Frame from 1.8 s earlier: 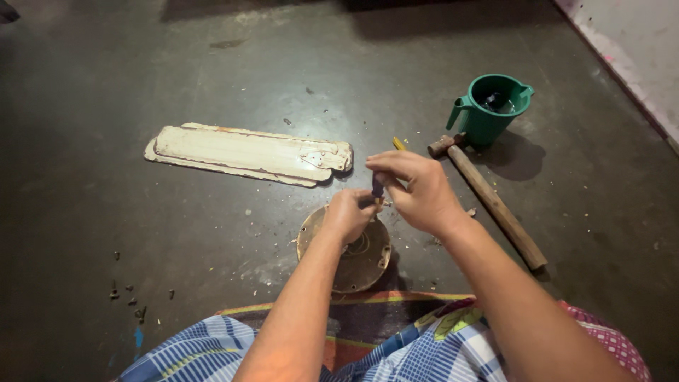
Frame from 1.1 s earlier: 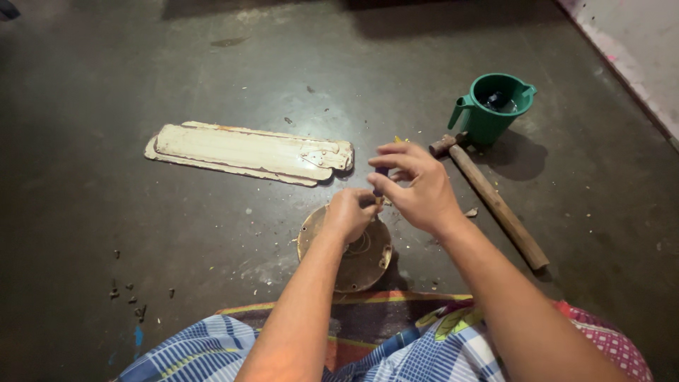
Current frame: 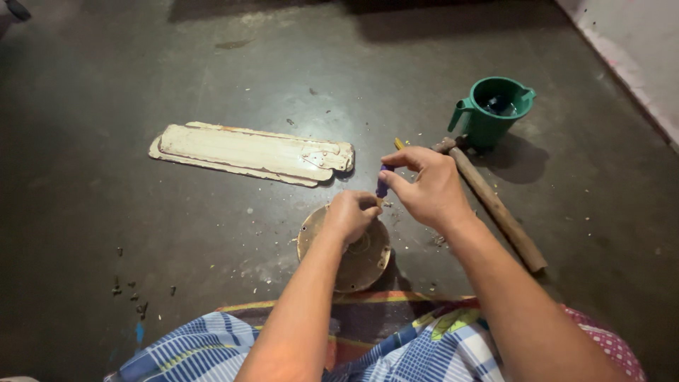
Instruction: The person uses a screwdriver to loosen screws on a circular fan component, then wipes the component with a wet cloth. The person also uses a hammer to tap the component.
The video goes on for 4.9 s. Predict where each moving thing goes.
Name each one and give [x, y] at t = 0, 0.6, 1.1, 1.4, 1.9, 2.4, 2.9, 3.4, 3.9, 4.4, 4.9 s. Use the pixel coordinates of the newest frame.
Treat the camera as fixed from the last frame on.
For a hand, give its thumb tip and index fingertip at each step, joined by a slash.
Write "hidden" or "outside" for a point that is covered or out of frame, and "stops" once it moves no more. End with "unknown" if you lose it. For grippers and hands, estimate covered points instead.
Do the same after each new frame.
purple-handled screwdriver: [381, 193] [402, 200] [372, 206] [371, 207] [379, 202] [390, 198] [394, 193] [402, 179] [372, 196] [335, 198] [335, 198]
left hand: [378, 211]/[378, 202] [366, 211]/[377, 197] [363, 206]/[373, 193] [362, 207]/[373, 193] [363, 207]/[373, 195] [362, 207]/[373, 196] [363, 208]/[372, 195] [361, 197]/[366, 191] [308, 182]/[315, 176] [302, 237]/[293, 241] [305, 242]/[299, 232]
right hand: [385, 174]/[388, 160] [386, 174]/[380, 157] [382, 174]/[383, 160] [387, 172]/[384, 153] [376, 176]/[376, 156] [378, 175]/[380, 160] [381, 172]/[378, 157] [412, 147]/[408, 133] [380, 196]/[381, 184] [371, 213]/[370, 211] [374, 219]/[374, 212]

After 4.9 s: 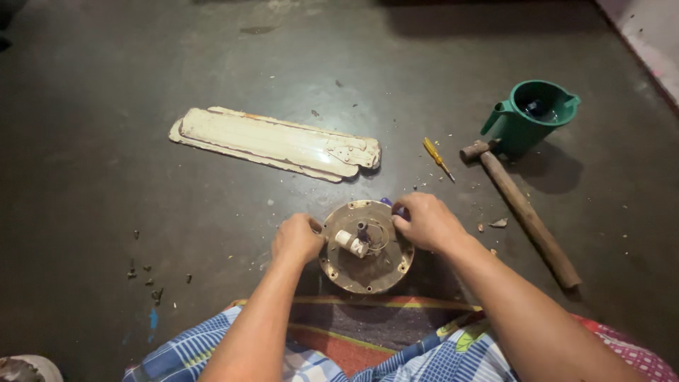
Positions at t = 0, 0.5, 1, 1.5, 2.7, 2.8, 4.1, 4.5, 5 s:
small dark screw: hidden hidden [422, 189] [412, 194] [265, 221] [236, 219] [196, 197] stops
left hand: [324, 239]/[317, 228] [325, 240]/[317, 229] [326, 238]/[318, 228] [325, 235]/[317, 224] [343, 212]/[335, 215] [345, 208]/[335, 212] [339, 155]/[334, 152] [342, 181]/[341, 183] [347, 171]/[343, 172]
right hand: [398, 220]/[397, 212] [400, 223]/[395, 217] [430, 177]/[409, 176] [426, 164]/[385, 179] [225, 211]/[231, 222] [215, 212]/[226, 224] [570, 174]/[558, 161] [562, 200]/[558, 192] [447, 233]/[446, 217]

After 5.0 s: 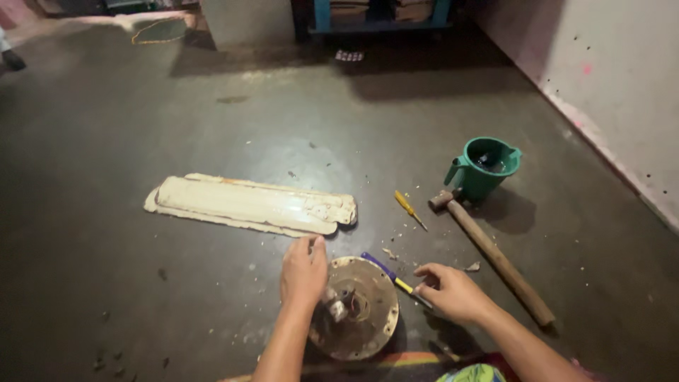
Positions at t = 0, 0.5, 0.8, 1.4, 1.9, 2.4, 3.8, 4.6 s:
green plastic mug: [484, 168] [476, 164] [488, 174] [456, 230] [464, 253] [467, 258] stops
dark wet cloth: [487, 161] [487, 161] [487, 161] [487, 161] [487, 161] [424, 238] [437, 223] [444, 214]
left hand: [321, 239]/[317, 238] [321, 218]/[327, 216] [311, 218]/[319, 217] [286, 206]/[319, 205] [289, 222]/[323, 221] [373, 224]/[386, 224] [443, 185]/[456, 214] [454, 181]/[446, 200]
right hand: [419, 290]/[417, 274] [469, 191]/[478, 157] [496, 186]/[501, 181] [482, 246]/[480, 233] [453, 270]/[469, 266] [428, 252]/[436, 237] [471, 206]/[460, 204] [470, 206]/[448, 202]

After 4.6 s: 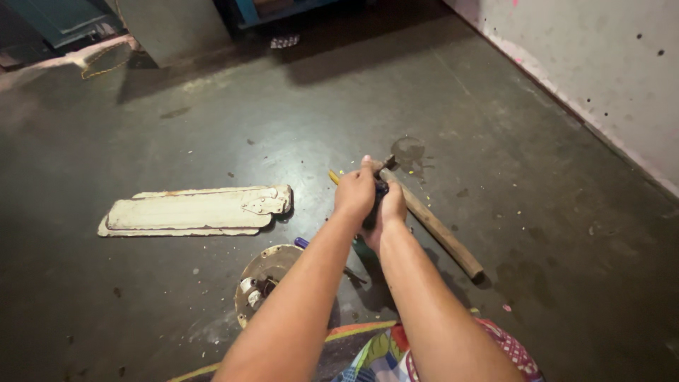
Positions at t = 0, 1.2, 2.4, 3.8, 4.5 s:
left hand: [368, 160]/[371, 180] [367, 193]/[372, 184] [388, 171]/[374, 167] [386, 175]/[371, 170] [368, 162]/[389, 181]
right hand: [389, 182]/[366, 182] [379, 196]/[370, 194] [392, 177]/[367, 167] [388, 173]/[371, 179] [384, 175]/[373, 182]

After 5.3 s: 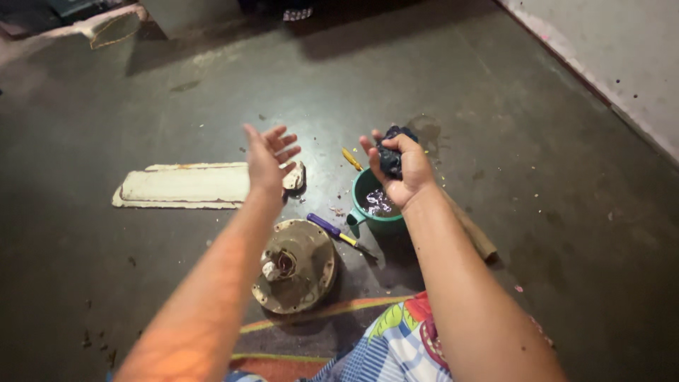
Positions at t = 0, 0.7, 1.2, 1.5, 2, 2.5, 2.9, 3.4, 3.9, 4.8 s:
round metal fan motor housing: [294, 266] [294, 266] [294, 266] [294, 266] [298, 271] [301, 266] [279, 253] [286, 252] [283, 250] [289, 252]
dark wet cloth: [395, 154] [398, 176] [393, 179] [395, 180] [386, 186] [376, 197] [328, 195] [309, 254] [297, 255] [297, 234]
left hand: [245, 127]/[286, 127] [103, 209]/[166, 188] [127, 209]/[188, 195] [264, 250]/[257, 236] [282, 257]/[277, 239] [284, 250]/[283, 240] [260, 243]/[263, 231] [274, 236]/[249, 222] [270, 231]/[257, 219] [281, 234]/[257, 221]
right hand: [387, 140]/[382, 135] [402, 145]/[404, 161] [397, 147]/[398, 163] [399, 147]/[400, 163] [385, 153]/[382, 169] [367, 165]/[368, 176] [330, 206]/[329, 179] [310, 263]/[313, 245] [298, 266]/[295, 243] [303, 239]/[302, 223]

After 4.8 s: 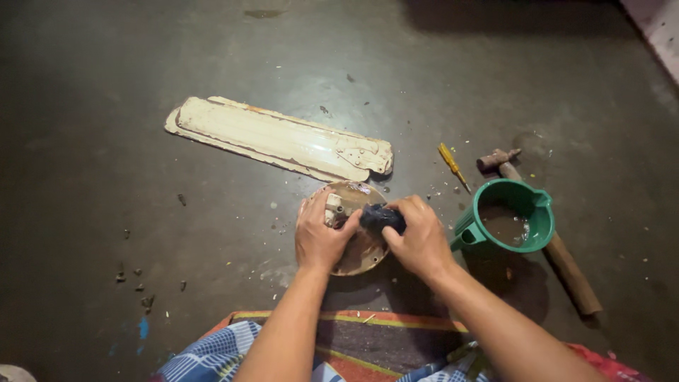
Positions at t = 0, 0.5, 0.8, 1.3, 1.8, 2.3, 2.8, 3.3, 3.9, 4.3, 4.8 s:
dark wet cloth: [382, 220] [383, 230] [382, 224] [354, 252] [357, 249] [362, 242] [358, 258] [372, 236] [387, 225] [373, 267] [377, 233]
left hand: [358, 214]/[332, 191] [358, 211]/[334, 190] [358, 220]/[343, 189] [339, 205]/[318, 191] [345, 209]/[329, 192] [348, 212]/[334, 192] [352, 219]/[345, 195] [354, 219]/[346, 195] [356, 224]/[349, 197] [357, 209]/[335, 188] [352, 207]/[336, 190]
right hand: [388, 228]/[391, 209] [381, 236]/[386, 216] [388, 233]/[392, 214] [354, 269]/[356, 250] [353, 263]/[353, 245] [356, 251]/[358, 233] [354, 270]/[354, 247] [366, 243]/[366, 225] [380, 233]/[374, 208] [371, 276]/[369, 254] [381, 241]/[375, 211]

